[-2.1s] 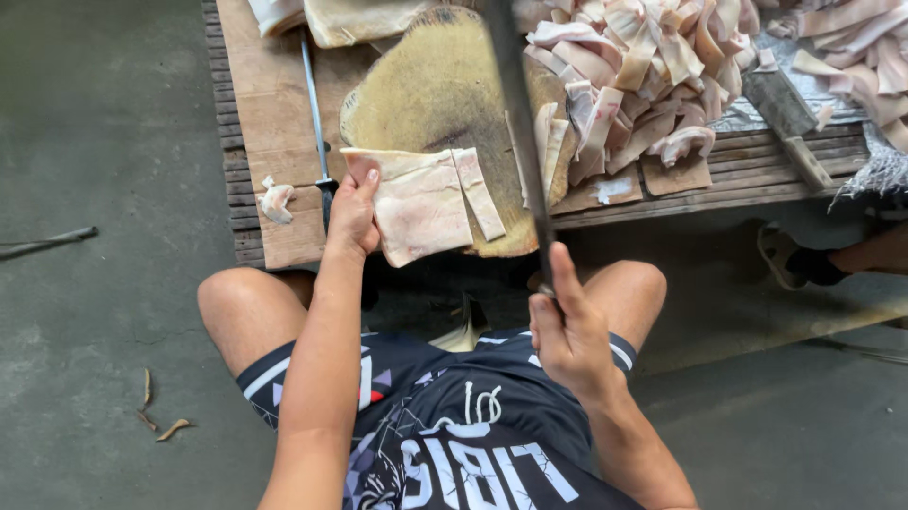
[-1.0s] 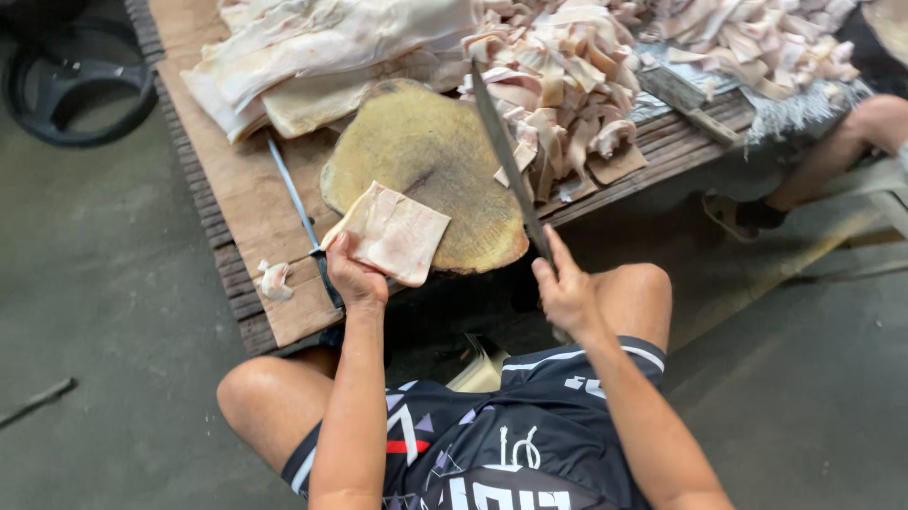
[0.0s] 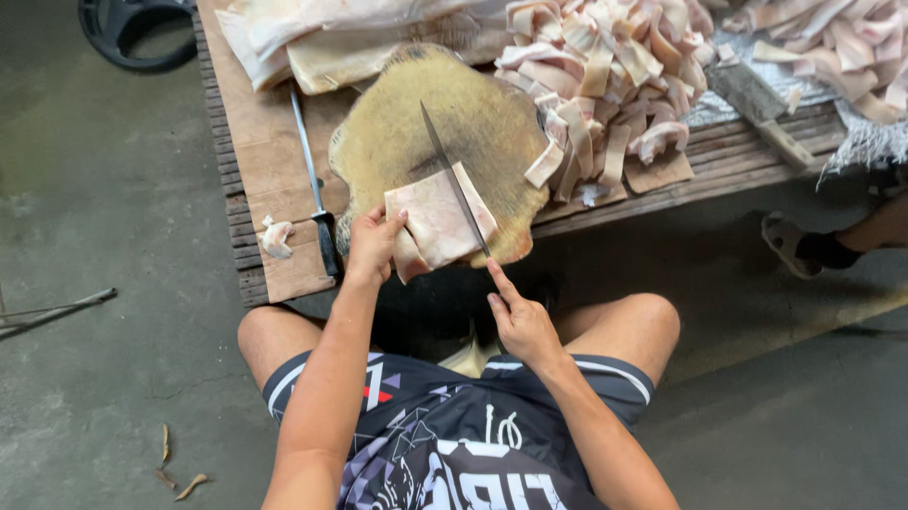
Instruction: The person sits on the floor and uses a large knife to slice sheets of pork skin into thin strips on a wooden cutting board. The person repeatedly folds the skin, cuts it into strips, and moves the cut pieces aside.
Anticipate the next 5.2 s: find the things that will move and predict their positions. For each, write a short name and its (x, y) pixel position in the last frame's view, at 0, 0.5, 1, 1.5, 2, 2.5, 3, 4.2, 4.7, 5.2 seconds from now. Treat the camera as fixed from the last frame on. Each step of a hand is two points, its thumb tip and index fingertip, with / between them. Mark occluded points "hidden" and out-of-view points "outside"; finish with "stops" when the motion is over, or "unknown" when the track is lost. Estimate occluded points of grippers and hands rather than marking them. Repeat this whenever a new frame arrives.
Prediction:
large long-bladed knife: (461, 198) (478, 180) (463, 218) (475, 211) (514, 212) (517, 201) (514, 199) (430, 207) (468, 230) (469, 210)
square sheet of pork skin: (438, 218) (431, 220) (431, 221) (409, 208) (418, 199) (407, 189) (406, 185) (426, 245) (421, 248) (419, 245)
tapered pork skin strip: hidden hidden hidden (483, 195) (496, 151) stops
left hand: (404, 212)/(405, 202) (388, 215)/(390, 205) (391, 202)/(391, 195) (393, 190)/(388, 195) (394, 213)/(375, 191) (464, 227)/(462, 218) (459, 212)/(454, 206) (418, 228)/(418, 227) (407, 230)/(410, 224) (402, 231)/(404, 220)
right hand: (492, 296)/(493, 256) (485, 296)/(486, 258) (495, 313)/(500, 271) (495, 309)/(505, 267) (525, 271)/(542, 240) (520, 273)/(542, 238) (520, 270)/(540, 236) (478, 271)/(463, 243) (524, 301)/(511, 269) (530, 282)/(521, 249)

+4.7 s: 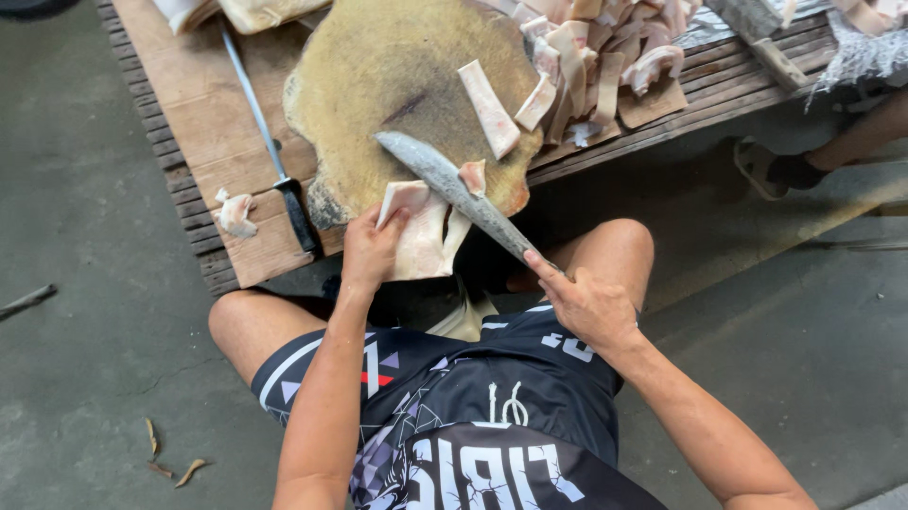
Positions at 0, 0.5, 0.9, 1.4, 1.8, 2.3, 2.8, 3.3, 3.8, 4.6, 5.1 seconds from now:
large long-bladed knife: (475, 208) (475, 187) (533, 222) (476, 174) (469, 147) (590, 128) (524, 162) (539, 184) (429, 150) (443, 159) (450, 131)
square sheet of pork skin: (423, 229) (419, 227) (421, 222) (453, 242) (426, 254) (437, 153) (437, 153) (448, 161) (430, 191) (413, 183) (412, 182)
small pink pork scrap: hidden (486, 182) (486, 182) (486, 182) (486, 182) (540, 163) (423, 181) (246, 210) stops
left hand: (407, 213)/(409, 205) (401, 214)/(402, 202) (407, 205)/(409, 192) (462, 220)/(462, 209) (419, 233)/(422, 223) (539, 197)/(531, 178) (311, 196)/(315, 175) (428, 137)/(404, 127) (392, 182)/(380, 164) (377, 181)/(371, 171) (367, 175)/(359, 164)
right hand: (541, 281)/(527, 249) (547, 260)/(535, 225) (591, 305)/(576, 273) (513, 274)/(511, 241) (497, 240)/(493, 210) (600, 237)/(580, 233) (540, 261)/(545, 221) (555, 257)/(548, 232) (491, 268)/(489, 228) (489, 267)/(488, 226) (503, 277)/(508, 238)

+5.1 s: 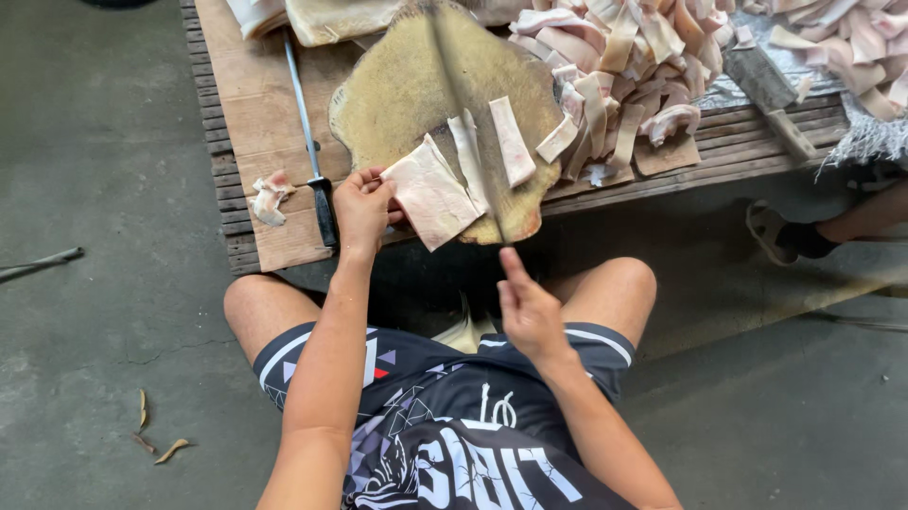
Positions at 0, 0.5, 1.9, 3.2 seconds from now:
large long-bladed knife: (474, 149) (440, 175) (442, 169) (574, 210)
left hand: (390, 182)/(385, 172) (400, 186)/(396, 174) (361, 230)/(357, 224) (466, 202)/(465, 191)
right hand: (504, 288)/(515, 250) (476, 286)/(480, 245) (481, 276)/(485, 238) (555, 287)/(568, 254)

